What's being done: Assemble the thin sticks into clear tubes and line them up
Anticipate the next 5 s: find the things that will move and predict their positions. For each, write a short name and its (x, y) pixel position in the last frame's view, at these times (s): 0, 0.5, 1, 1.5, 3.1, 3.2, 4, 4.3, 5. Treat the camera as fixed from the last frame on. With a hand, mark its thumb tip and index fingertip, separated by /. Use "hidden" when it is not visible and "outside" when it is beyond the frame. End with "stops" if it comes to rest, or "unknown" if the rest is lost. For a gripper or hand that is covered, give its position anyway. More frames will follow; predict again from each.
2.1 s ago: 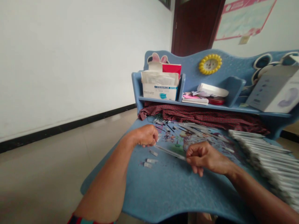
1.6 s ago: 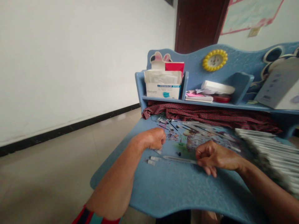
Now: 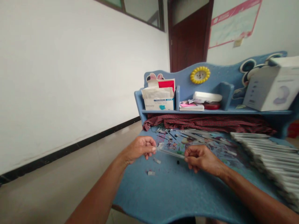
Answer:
clear pen tube: (173, 154) (177, 138) (175, 142) (178, 136) hidden hidden hidden hidden hidden
clear pen cap: (157, 148) (167, 130) (166, 136) (168, 132) hidden hidden hidden hidden hidden
left hand: (157, 150)/(156, 149) (169, 127)/(168, 130) (169, 133)/(167, 136) (169, 129)/(168, 132) (169, 133)/(168, 136) (168, 133)/(167, 136) (163, 134)/(162, 136) (163, 133)/(162, 136) (168, 140)/(167, 143)
right hand: (184, 161)/(187, 161) (185, 148)/(187, 155) (185, 151)/(186, 155) (188, 143)/(185, 142) (225, 162)/(225, 164) (200, 174)/(203, 181) (157, 164)/(161, 164) (160, 158)/(162, 156) (196, 135)/(195, 135)

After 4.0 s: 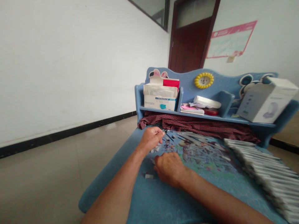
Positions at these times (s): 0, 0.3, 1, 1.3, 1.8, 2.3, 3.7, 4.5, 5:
clear pen tube: hidden hidden hidden hidden (165, 132) (153, 130) (148, 131) (158, 132) (153, 130)
clear pen cap: (153, 161) hidden hidden hidden hidden hidden hidden (185, 161) (185, 161)
left hand: (165, 134)/(164, 137) (165, 134)/(163, 137) (169, 141)/(167, 144) (169, 142)/(168, 145) (171, 136)/(170, 136) (158, 128)/(155, 130) (153, 128)/(152, 131) (160, 130)/(159, 132) (154, 127)/(154, 128)
right hand: (156, 167)/(159, 167) (159, 160)/(160, 159) (195, 139)/(193, 138) (195, 140)/(192, 139) (177, 141)/(176, 143) (177, 143)/(173, 140) (187, 152)/(183, 153) (177, 138)/(174, 135) (187, 161)/(184, 167)

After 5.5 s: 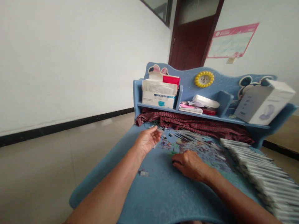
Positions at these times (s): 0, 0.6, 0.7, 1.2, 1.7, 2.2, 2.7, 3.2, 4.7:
clear pen tube: (154, 131) (163, 135) (163, 135) (164, 135) (164, 136) (165, 137) (165, 136) (168, 136) (168, 135)
small black pen tip: (173, 162) (178, 142) (178, 142) (178, 142) (178, 143) (179, 144) stops
left hand: (157, 127)/(157, 129) (169, 134)/(169, 137) (169, 134)/(170, 137) (169, 135)/(171, 138) (170, 136)/(172, 139) (171, 136)/(172, 139) (171, 136)/(171, 137) stops
right hand: (177, 164)/(177, 168) (180, 146)/(177, 143) (180, 147)/(177, 144) (181, 147)/(177, 144) (181, 147)/(177, 144) (182, 149)/(179, 148) (181, 149)/(183, 154) (183, 143)/(179, 153) (180, 148)/(181, 152)

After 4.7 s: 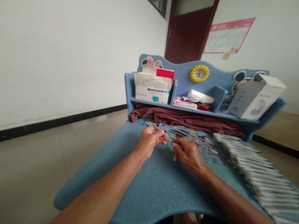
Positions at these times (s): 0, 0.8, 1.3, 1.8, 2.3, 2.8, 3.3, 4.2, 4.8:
left hand: (164, 131)/(163, 132) (165, 131)/(163, 131) (165, 131)/(162, 131) (165, 131)/(162, 131) (165, 130)/(162, 131) (166, 130)/(163, 130) (167, 131)/(163, 129) (166, 131)/(163, 129) (159, 127)/(160, 128)
right hand: (172, 145)/(174, 148) (173, 143)/(173, 147) (173, 144)/(174, 146) (174, 145)/(176, 153) (175, 144)/(175, 147) (175, 142)/(175, 150) (177, 141)/(176, 152) (178, 140)/(177, 150) (172, 148)/(174, 153)

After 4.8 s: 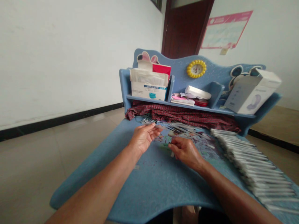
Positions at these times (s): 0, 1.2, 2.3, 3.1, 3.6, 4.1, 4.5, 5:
clear pen tube: (154, 126) (147, 122) (150, 124) (152, 126) stops
small black pen tip: (170, 144) (163, 154) stops
left hand: (156, 125)/(156, 125) (147, 120)/(148, 121) (152, 123)/(153, 124) (155, 124)/(155, 125) (156, 125)/(156, 126) (157, 126)/(157, 126) stops
right hand: (169, 145)/(171, 150) (159, 130)/(159, 131) (166, 132)/(167, 131) (166, 136)/(166, 134) (167, 136)/(167, 135) (167, 137)/(167, 135) (168, 137)/(167, 137) (170, 137)/(168, 137)

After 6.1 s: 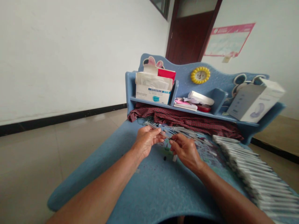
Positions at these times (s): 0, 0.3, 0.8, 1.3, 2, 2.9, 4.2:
clear pen tube: (158, 132) (158, 132) (158, 132) (160, 130) (175, 133) (197, 142) (190, 145)
small black pen tip: (170, 140) (170, 140) (170, 140) (172, 139) (187, 138) hidden hidden
clear pen cap: (175, 158) (175, 158) (175, 158) (175, 158) (175, 158) (175, 145) (175, 144)
left hand: (162, 130)/(161, 131) (162, 130)/(162, 131) (162, 131)/(162, 131) (165, 131)/(162, 130) (174, 142)/(172, 138) (175, 148)/(176, 148) (177, 145)/(176, 144)
right hand: (171, 141)/(171, 144) (171, 141)/(171, 144) (170, 141)/(171, 144) (173, 138)/(172, 148) (185, 140)/(187, 146) (212, 146)/(212, 148) (204, 148)/(206, 151)

